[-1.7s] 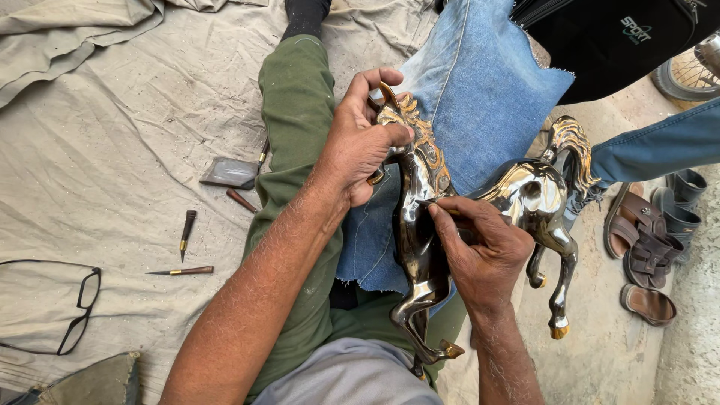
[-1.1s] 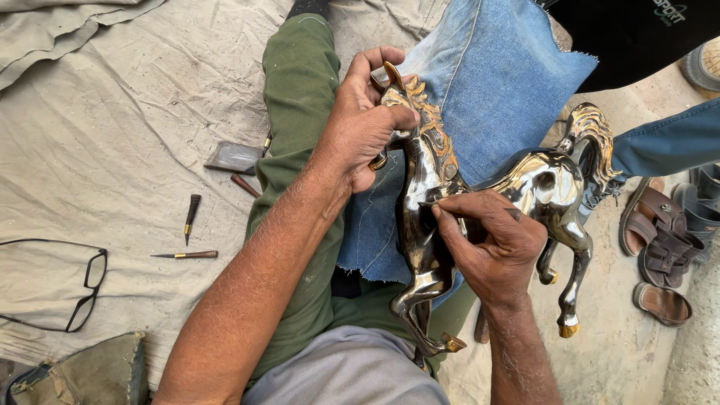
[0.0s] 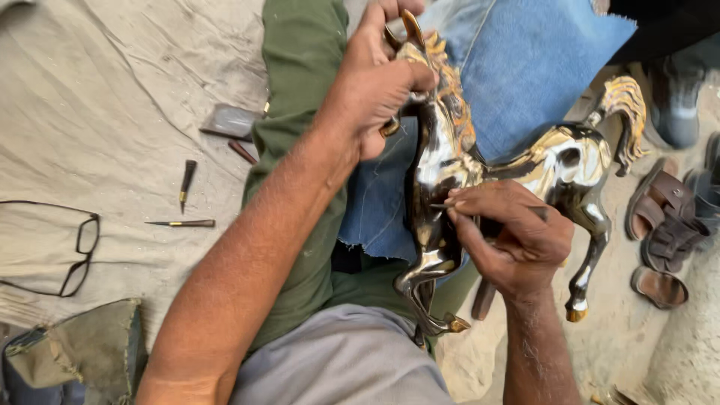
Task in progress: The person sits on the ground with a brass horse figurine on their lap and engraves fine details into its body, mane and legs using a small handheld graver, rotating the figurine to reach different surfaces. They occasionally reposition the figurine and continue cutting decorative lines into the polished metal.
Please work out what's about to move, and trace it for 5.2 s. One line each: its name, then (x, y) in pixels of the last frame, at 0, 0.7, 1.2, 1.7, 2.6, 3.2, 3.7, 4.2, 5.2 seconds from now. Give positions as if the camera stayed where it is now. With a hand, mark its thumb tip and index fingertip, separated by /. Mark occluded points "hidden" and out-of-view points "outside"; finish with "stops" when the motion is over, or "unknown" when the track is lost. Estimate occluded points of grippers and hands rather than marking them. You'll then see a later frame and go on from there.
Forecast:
dark polished brass horse figurine: (495, 189) (509, 180) (518, 175) (520, 174) (516, 182) (512, 183) (479, 177) (501, 180) (508, 181)
small wooden-handled graver: (486, 209) (499, 214) (515, 219) (523, 237) (518, 267) (540, 275) (574, 268) (483, 308) (575, 287)
left hand: (431, 80)/(420, 10) (443, 74)/(431, 0) (457, 62)/outside (464, 55)/outside (457, 52)/outside (450, 50)/outside (425, 72)/(384, 4) (396, 146)/(385, 138) (460, 118)/(444, 106)
right hand: (454, 211)/(462, 206) (465, 211)/(471, 200) (479, 222)/(483, 212) (484, 233)/(493, 227) (475, 254)/(489, 247) (527, 272)/(542, 270) (552, 263)/(568, 259) (461, 301)/(476, 307) (543, 281)/(569, 267)

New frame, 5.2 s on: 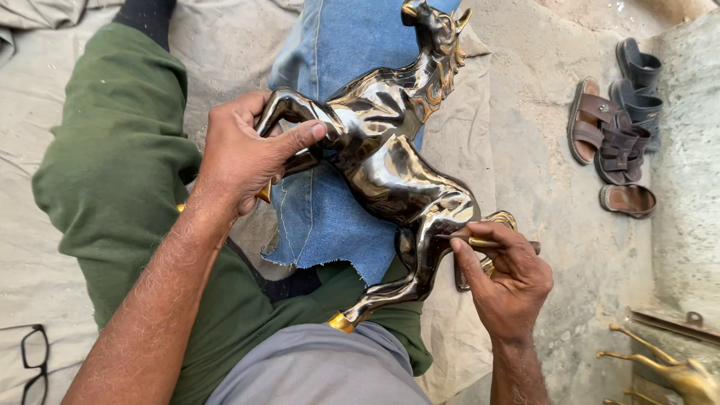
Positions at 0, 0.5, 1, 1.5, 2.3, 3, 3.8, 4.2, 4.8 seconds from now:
small wooden-handled graver: (487, 242) (492, 235) (487, 232) (489, 260) (478, 252) (474, 264) (486, 264) (486, 236) (488, 235)
left hand: (319, 129)/(305, 123) (319, 132)/(303, 128) (319, 133)/(302, 129) (314, 133)/(297, 130) (309, 135)/(290, 133) (306, 129)/(286, 121) (311, 119)/(296, 115) stops
right hand: (461, 247)/(476, 226) (460, 233)/(471, 224) (454, 230)/(462, 221) (463, 250)/(473, 241) (451, 248)/(459, 236) (449, 260)/(456, 254) (464, 252)/(471, 251) (453, 230)/(463, 224) (454, 227)/(462, 221)

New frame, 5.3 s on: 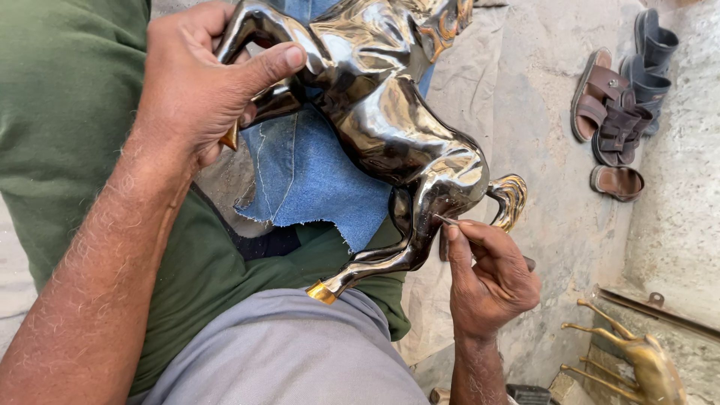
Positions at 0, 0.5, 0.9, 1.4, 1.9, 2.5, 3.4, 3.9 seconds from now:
dark polished brass horse figurine: (386, 118) (384, 120) (384, 122) (385, 122) (385, 122) (381, 120) (379, 123) (351, 136)
small wooden-handled graver: (481, 239) (481, 229) (478, 238) (475, 247) (466, 264) (463, 262) (466, 268) (496, 262)
left hand: (300, 56)/(281, 43) (296, 56)/(275, 47) (294, 56)/(273, 45) (293, 55)/(272, 44) (294, 56)/(273, 45) (299, 54)/(277, 35) (281, 75)/(260, 73) (239, 171)/(223, 175)
right hand: (455, 228)/(468, 220) (451, 219)/(462, 211) (448, 230)/(459, 225) (444, 239)/(454, 237) (436, 258)/(449, 250) (431, 252)/(446, 249) (448, 263)/(462, 258) (473, 247)/(487, 245)

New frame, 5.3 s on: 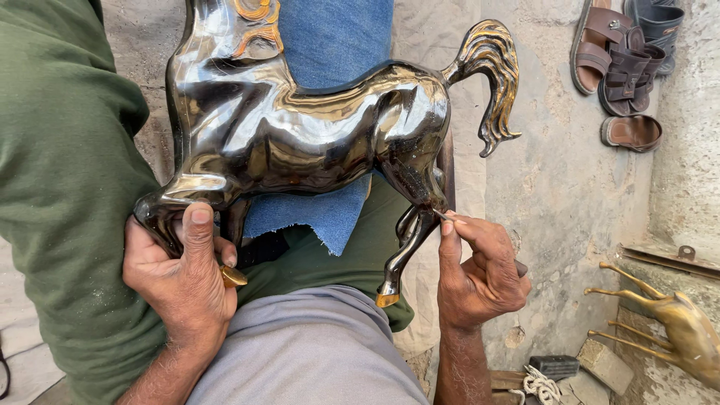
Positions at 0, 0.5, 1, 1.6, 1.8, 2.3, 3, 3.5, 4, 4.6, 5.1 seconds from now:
dark polished brass horse figurine: (309, 135) (313, 130) (306, 106) (301, 117) (310, 113) (321, 101) (345, 121) (353, 116) (349, 120) (356, 120) (356, 119)
small wooden-handled graver: (479, 240) (482, 231) (446, 181) (477, 125) (457, 154) (439, 143) (410, 126) (383, 90) (378, 93) (380, 108) (380, 137)
left hand: (198, 204)/(184, 205) (215, 196)/(203, 202) (243, 207)/(243, 206) (277, 273)/(273, 248) (276, 231)/(280, 217) (198, 53)/(200, 50) (293, 19)/outside (328, 13)/outside (325, 17)/outside (334, 13)/outside (330, 13)/outside
right hand: (449, 223)/(462, 221) (461, 227)/(476, 225) (420, 173)/(431, 167) (444, 130)/(455, 121) (433, 151)/(444, 142) (332, 282)/(332, 274) (382, 140)/(390, 115) (356, 102)/(359, 85) (348, 102)/(351, 84) (350, 124)/(348, 110) (353, 147)/(350, 134)

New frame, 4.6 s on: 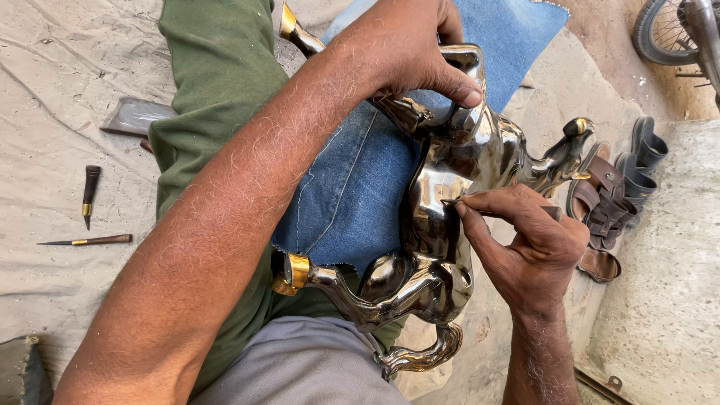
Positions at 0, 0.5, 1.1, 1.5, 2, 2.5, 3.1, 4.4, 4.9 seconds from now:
dark polished brass horse figurine: (446, 194) (443, 192) (442, 192) (439, 194) (436, 191) (434, 193) (433, 194) (427, 202) (428, 206)
small wooden-handled graver: (501, 207) (496, 232) (485, 265) (500, 239) (496, 195) (497, 205) (491, 234) (483, 296) (476, 291)
left hand: (472, 109)/(450, 56) (467, 106)/(444, 51) (471, 103)/(444, 58) (460, 107)/(438, 53) (458, 109)/(439, 59) (458, 109)/(434, 53) (456, 104)/(418, 87) (431, 115)/(387, 96) (440, 119)/(396, 86)
right hand: (463, 207)/(471, 197) (459, 227)/(471, 219) (447, 252)/(460, 249) (468, 229)/(475, 224) (464, 189)/(475, 180) (461, 204)/(471, 198) (454, 230)/(469, 224) (450, 289)/(462, 280) (442, 287)/(450, 276)

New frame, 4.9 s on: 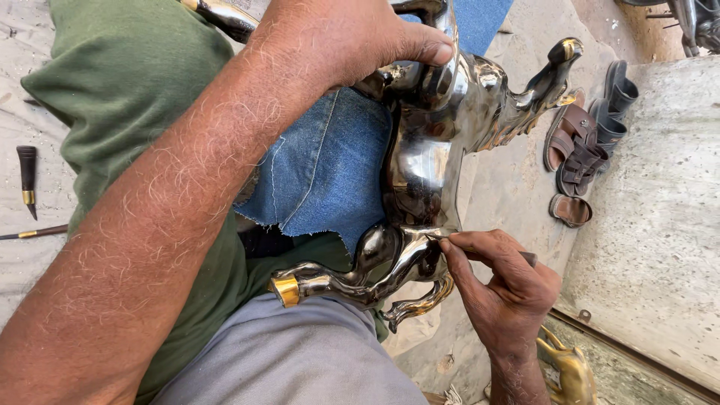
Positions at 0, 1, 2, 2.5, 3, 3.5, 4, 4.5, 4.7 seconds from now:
dark polished brass horse figurine: (428, 160) (428, 163) (426, 163) (420, 162) (414, 160) (408, 159) (393, 159) (387, 153) (389, 127)
small wooden-handled graver: (484, 247) (487, 252) (485, 248) (486, 266) (512, 304) (519, 247) (500, 235) (508, 243) (529, 206)
left hand: (440, 55)/(386, 17) (448, 52)/(407, 34) (440, 52)/(397, 37) unknown
right hand: (447, 246)/(456, 234) (450, 251)/(459, 239) (450, 246)/(462, 233) (452, 257)/(465, 250) (504, 306)/(513, 308) (534, 238)/(544, 242) (467, 222)/(478, 216) (494, 228)/(508, 228) (513, 185)/(526, 184)

